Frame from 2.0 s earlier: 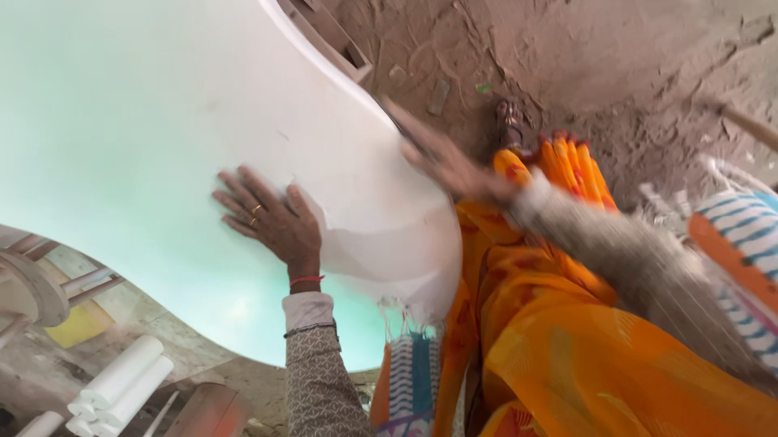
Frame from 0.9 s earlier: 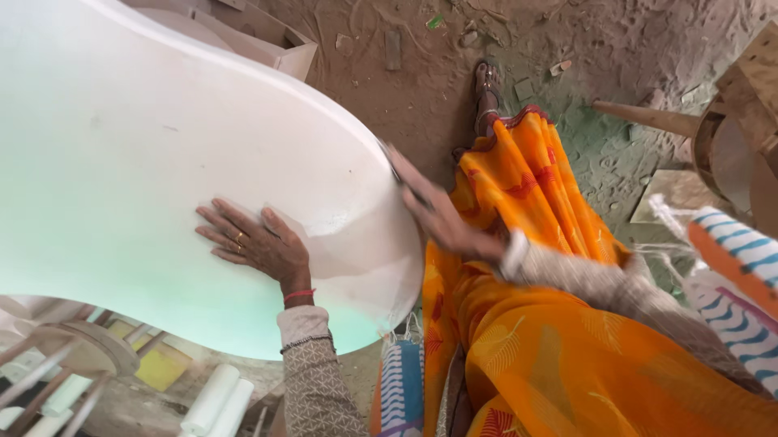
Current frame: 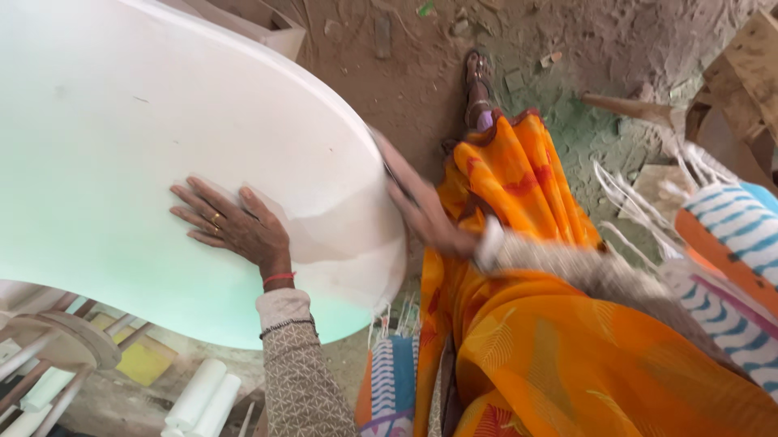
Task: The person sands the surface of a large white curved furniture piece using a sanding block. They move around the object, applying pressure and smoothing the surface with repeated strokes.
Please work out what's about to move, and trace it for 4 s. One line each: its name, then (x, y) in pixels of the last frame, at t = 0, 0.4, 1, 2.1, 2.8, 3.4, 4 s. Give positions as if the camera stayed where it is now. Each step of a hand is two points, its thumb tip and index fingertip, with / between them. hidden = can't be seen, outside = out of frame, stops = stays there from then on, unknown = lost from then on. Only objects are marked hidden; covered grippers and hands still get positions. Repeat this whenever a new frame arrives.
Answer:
gray sandpaper sanding pad: (384, 160) (331, 89) (337, 97) (222, 52) (379, 127) (424, 219) (401, 259)
left hand: (242, 188)/(191, 179) (248, 187)/(196, 180) (256, 202)/(202, 195) (272, 220)/(221, 213) (269, 202)/(218, 195) (251, 160)/(197, 151) (217, 163)/(165, 154)
right hand: (389, 183)/(379, 143) (353, 118)/(332, 82) (350, 133)/(321, 86) (266, 73)/(209, 44) (394, 149)/(359, 112) (436, 230)/(416, 189) (407, 273)/(403, 240)

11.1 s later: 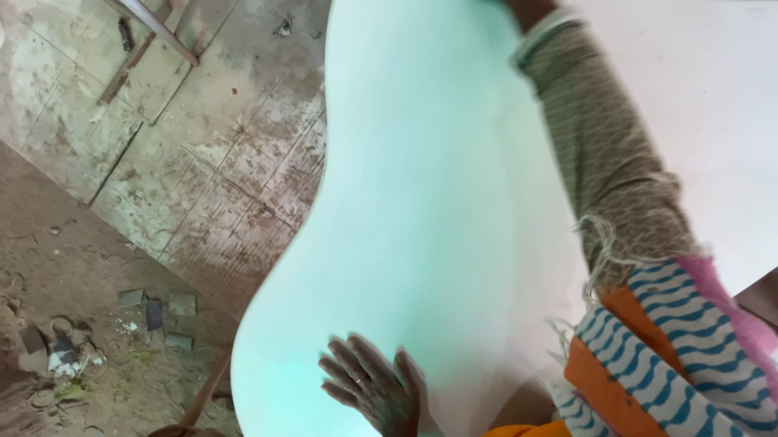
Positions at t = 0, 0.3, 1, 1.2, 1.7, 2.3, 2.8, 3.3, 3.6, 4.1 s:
gray sandpaper sanding pad: hidden (656, 31) (349, 233) (595, 131) (411, 389) (427, 436) (503, 396) (493, 407) (554, 381) (513, 379)
left hand: (400, 350)/(347, 340) (401, 343)/(347, 333) (389, 327)/(340, 316) (385, 326)/(339, 313) (363, 342)/(331, 320) outside outside/(315, 427) (362, 435)/(316, 424) (362, 433)/(318, 421) (359, 433)/(321, 416)

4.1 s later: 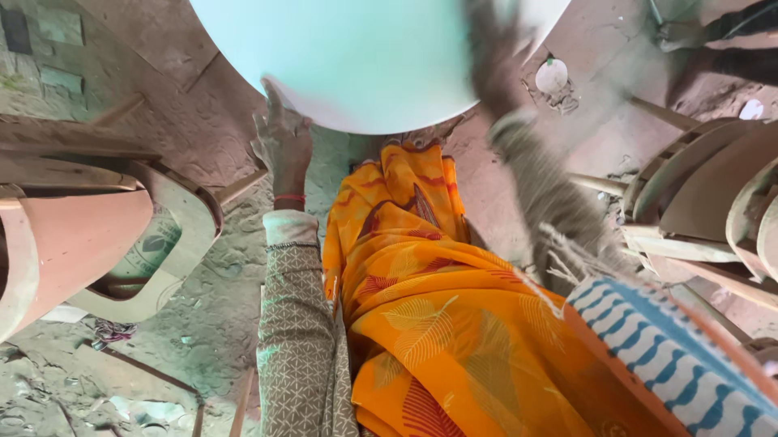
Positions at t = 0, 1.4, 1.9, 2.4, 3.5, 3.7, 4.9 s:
gray sandpaper sanding pad: (484, 30) outside hidden hidden (446, 101) (326, 53) outside
left hand: (304, 117)/(261, 74) (324, 154)/(284, 117) (311, 138)/(272, 118) (315, 142)/(288, 113) (173, 174)/(161, 148) (174, 180)/(161, 154) outside
right hand: (474, 38)/outside outside unknown

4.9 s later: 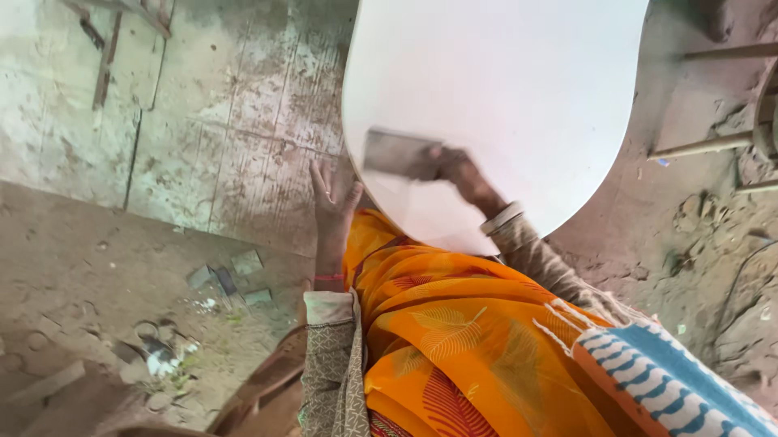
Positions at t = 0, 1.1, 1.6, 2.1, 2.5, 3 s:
gray sandpaper sanding pad: (401, 154) (162, 172) (179, 50) outside outside outside
left hand: (355, 190)/(324, 167) (140, 178)/(146, 175) (155, 53)/(161, 52) outside outside outside
right hand: (447, 148)/(427, 149) outside (385, 6)/outside outside outside outside

